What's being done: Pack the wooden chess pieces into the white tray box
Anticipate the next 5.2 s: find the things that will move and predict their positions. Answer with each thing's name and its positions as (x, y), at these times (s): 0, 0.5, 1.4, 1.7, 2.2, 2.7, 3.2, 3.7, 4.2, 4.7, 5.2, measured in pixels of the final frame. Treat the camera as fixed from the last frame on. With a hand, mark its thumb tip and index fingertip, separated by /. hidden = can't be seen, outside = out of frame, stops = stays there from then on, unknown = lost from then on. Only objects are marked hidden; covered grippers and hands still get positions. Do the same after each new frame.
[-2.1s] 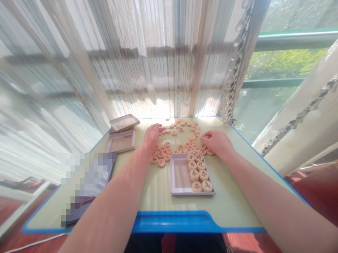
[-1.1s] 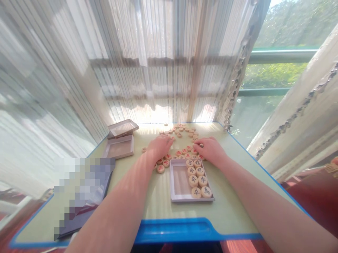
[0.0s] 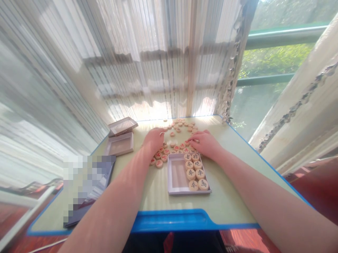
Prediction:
round wooden chess piece: hidden (172, 134) (169, 133) (167, 132) (164, 132) (162, 133) stops
left hand: (163, 133)/(167, 132) (170, 130)/(170, 133) (170, 130)/(169, 130) (167, 130)/(168, 129) (175, 129)/(176, 125) (195, 134)/(194, 129) (192, 134)/(190, 137) (172, 115)/(175, 121) (164, 137)/(167, 147) (174, 158)/(177, 149) (162, 153)/(167, 147)
right hand: (192, 141)/(188, 142) (194, 139)/(189, 140) (200, 136)/(200, 135) (201, 135)/(200, 127) (207, 133)/(201, 126) (194, 136)/(190, 130) (192, 139)/(191, 133) (190, 139)/(191, 136) (191, 140)/(189, 138) (190, 148)/(188, 141) (192, 159)/(190, 152)

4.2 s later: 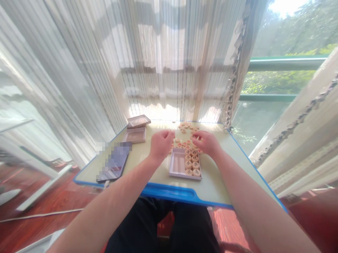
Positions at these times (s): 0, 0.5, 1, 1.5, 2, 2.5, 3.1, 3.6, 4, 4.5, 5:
left hand: (172, 131)/(174, 140) (177, 149)/(181, 144) (168, 145)/(173, 141) (159, 126)/(165, 122) (153, 140)/(153, 140) (161, 139)/(160, 138) (158, 172)/(158, 169) (158, 173)/(158, 167) (159, 174)/(161, 163) (155, 171)/(160, 159) (156, 173)/(161, 163)
right hand: (193, 139)/(192, 138) (191, 143)/(190, 139) (191, 152)/(191, 148) (189, 139)/(190, 138) (191, 134)/(192, 134) (207, 120)/(201, 129) (179, 187)/(176, 180) (160, 167)/(156, 160) (161, 169)/(159, 165) (158, 171)/(155, 163) (159, 175)/(156, 167)

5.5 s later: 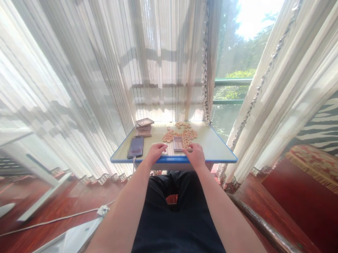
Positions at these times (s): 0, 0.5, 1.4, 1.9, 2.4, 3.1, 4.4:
left hand: (167, 147)/(168, 150) (167, 147)/(168, 149) (167, 149)/(168, 150) (170, 130)/(172, 129) (177, 122)/(175, 120) (177, 123)/(176, 123) (173, 125)/(175, 124)
right hand: (186, 149)/(189, 147) (184, 148)/(187, 144) (191, 149)/(190, 145) (190, 125)/(187, 124) (182, 123)/(183, 121) (177, 124)/(175, 123) (177, 128)/(175, 126)

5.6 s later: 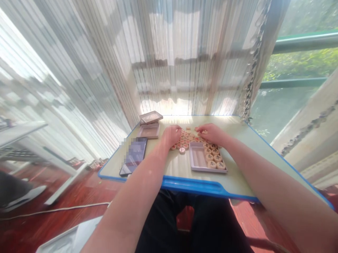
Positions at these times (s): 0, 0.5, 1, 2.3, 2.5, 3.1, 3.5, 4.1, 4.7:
left hand: (179, 131)/(182, 130) (188, 137)/(190, 138) (193, 137)/(190, 139) (194, 134)/(193, 136) (194, 134)/(194, 134) (189, 131)/(190, 133) (191, 132)/(190, 132) (186, 133)/(190, 133) (190, 130)/(189, 135)
right hand: (200, 135)/(196, 134) (205, 135)/(198, 136) (215, 132)/(212, 132) (208, 132)/(204, 132) (210, 132)/(205, 132) (203, 132)/(201, 135) (201, 133)/(201, 132) (208, 128)/(204, 128) (205, 130)/(203, 131)

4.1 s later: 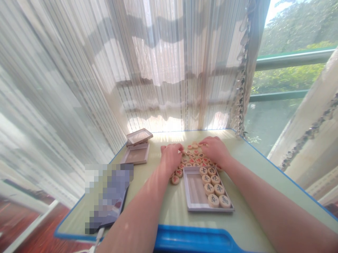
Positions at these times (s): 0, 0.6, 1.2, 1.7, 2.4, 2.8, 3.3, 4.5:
left hand: (178, 153)/(183, 152) (182, 149)/(182, 155) (186, 145)/(188, 143) (197, 147)/(196, 148) (189, 143)/(193, 144) (187, 144)/(191, 144) (185, 145)/(190, 144) (188, 144)/(187, 145)
right hand: (202, 145)/(198, 145) (200, 148)/(198, 148) (201, 149)/(199, 148) (210, 145)/(208, 145) (210, 147)/(204, 146) (210, 144)/(206, 140) (218, 146)/(209, 144) (210, 146)/(207, 144)

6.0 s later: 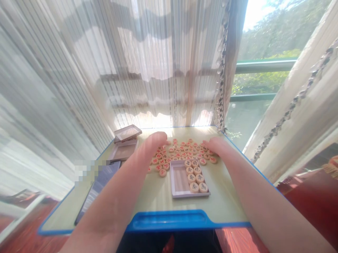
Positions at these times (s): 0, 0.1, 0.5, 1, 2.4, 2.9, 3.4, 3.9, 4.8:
right hand: (204, 141)/(210, 146) (203, 141)/(209, 146) (210, 149)/(208, 148) (207, 147)/(204, 145) (191, 146)/(188, 147) (193, 145)/(187, 146) (190, 144)/(186, 144) (189, 142)/(185, 139) (181, 145)/(180, 142)

